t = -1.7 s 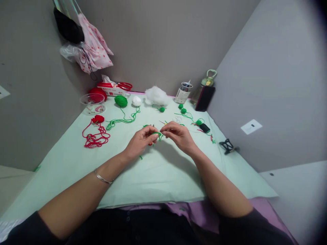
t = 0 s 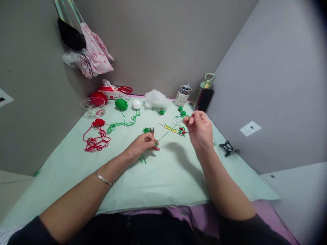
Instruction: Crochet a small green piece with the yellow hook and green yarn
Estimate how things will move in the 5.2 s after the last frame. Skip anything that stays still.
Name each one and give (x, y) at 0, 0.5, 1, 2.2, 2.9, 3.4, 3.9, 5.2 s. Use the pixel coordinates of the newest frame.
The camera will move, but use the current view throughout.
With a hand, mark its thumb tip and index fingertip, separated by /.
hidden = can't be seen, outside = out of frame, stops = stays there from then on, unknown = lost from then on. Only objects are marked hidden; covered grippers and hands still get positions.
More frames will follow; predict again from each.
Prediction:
small green and red crochet piece with yarn tail: (156, 144) (155, 143) (154, 144) (157, 153) (157, 151) (159, 140) stops
thin metal yarn needle: (190, 116) hidden hidden hidden hidden hidden hidden (163, 138)
left hand: (160, 144)/(154, 143) (159, 138)/(157, 139) (159, 137)/(156, 140) (159, 158)/(158, 156) (161, 155)/(161, 154) (161, 142)/(160, 140) (161, 140)/(161, 138) (160, 141)/(163, 141)
right hand: (196, 112)/(195, 116) (163, 136)/(162, 136) (160, 139)/(157, 139) (158, 148)/(156, 150) (162, 146)/(160, 149) (162, 142)/(163, 140) (171, 131)/(164, 123) (169, 134)/(164, 137)

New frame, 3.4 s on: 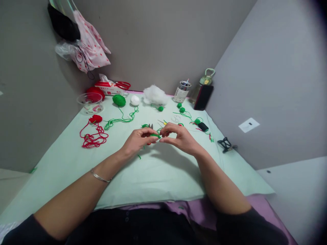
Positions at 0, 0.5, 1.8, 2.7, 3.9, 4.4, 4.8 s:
thin metal yarn needle: hidden hidden (162, 134) hidden (171, 117) (164, 133) (163, 135)
right hand: (160, 138)/(161, 136) (169, 127)/(163, 119) (167, 130)/(162, 133) (162, 133)/(156, 133) (177, 121)/(176, 122) (169, 131)/(165, 134) (167, 132)/(163, 136)

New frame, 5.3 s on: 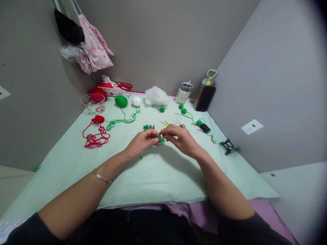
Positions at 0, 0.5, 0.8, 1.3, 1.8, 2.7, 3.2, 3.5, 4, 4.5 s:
thin metal yarn needle: hidden hidden hidden (169, 129) (166, 137) (165, 139) (163, 140) (164, 140) hidden hidden
left hand: (161, 140)/(160, 138) (159, 142)/(152, 139) (159, 146)/(153, 142) (162, 143)/(160, 140) (162, 143)/(160, 140) (162, 144)/(162, 142) (162, 144)/(162, 142) (162, 144)/(163, 142) (162, 142)/(161, 141) (161, 138)/(157, 139)
right hand: (164, 136)/(159, 136) (163, 132)/(163, 135) (192, 112)/(190, 116) (172, 128)/(172, 130) (169, 135)/(166, 138) (168, 137)/(165, 139) (166, 139)/(163, 142) (167, 137)/(165, 140) (164, 137)/(162, 139) (163, 136)/(159, 132)

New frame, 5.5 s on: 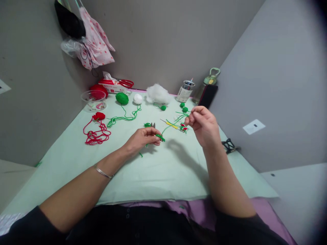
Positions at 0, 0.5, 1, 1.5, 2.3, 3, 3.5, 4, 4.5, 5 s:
thin metal yarn needle: (192, 114) (166, 134) (165, 136) (165, 137) (165, 137) (167, 129) (169, 123) (176, 120) (165, 133) (164, 135)
right hand: (193, 112)/(193, 113) (171, 133)/(167, 135) (169, 134)/(166, 137) (168, 135)/(166, 138) (167, 136)/(165, 139) (162, 136)/(161, 134) (174, 123)/(173, 127) (180, 119)/(179, 120) (171, 131)/(167, 133) (168, 132)/(165, 136)

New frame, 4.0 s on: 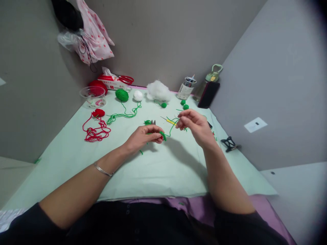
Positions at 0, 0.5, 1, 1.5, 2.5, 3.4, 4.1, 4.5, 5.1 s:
small green and red crochet piece with yarn tail: (162, 136) (162, 136) (162, 137) (163, 137) (162, 136) (157, 140) (161, 134) stops
thin metal yarn needle: (177, 118) (166, 131) (164, 133) (164, 132) (164, 130) (205, 101) (166, 129) (165, 131) (164, 132)
right hand: (181, 117)/(180, 118) (171, 128)/(167, 131) (169, 130)/(165, 133) (169, 130)/(166, 132) (166, 130)/(166, 131) (197, 108)/(196, 110) (171, 129)/(168, 131) (171, 129)/(167, 132) (169, 131)/(166, 134)

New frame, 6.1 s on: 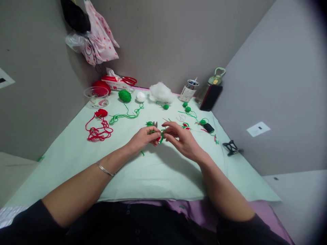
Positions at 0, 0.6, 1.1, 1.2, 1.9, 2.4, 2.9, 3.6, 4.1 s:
small green and red crochet piece with yarn tail: (161, 138) (161, 140) (164, 136) (164, 136) (163, 137) (162, 137) (161, 141) (160, 140) (153, 140)
thin metal yarn needle: (169, 130) (174, 127) (178, 124) (172, 130) (167, 132) (165, 131) (174, 124) (187, 114) (160, 129)
right hand: (165, 135)/(161, 130) (176, 129)/(174, 133) (184, 124)/(182, 124) (176, 129)/(174, 130) (174, 131)/(170, 134) (168, 131)/(168, 133) (164, 134)/(162, 137) (188, 114)/(189, 117) (163, 126)/(161, 130)

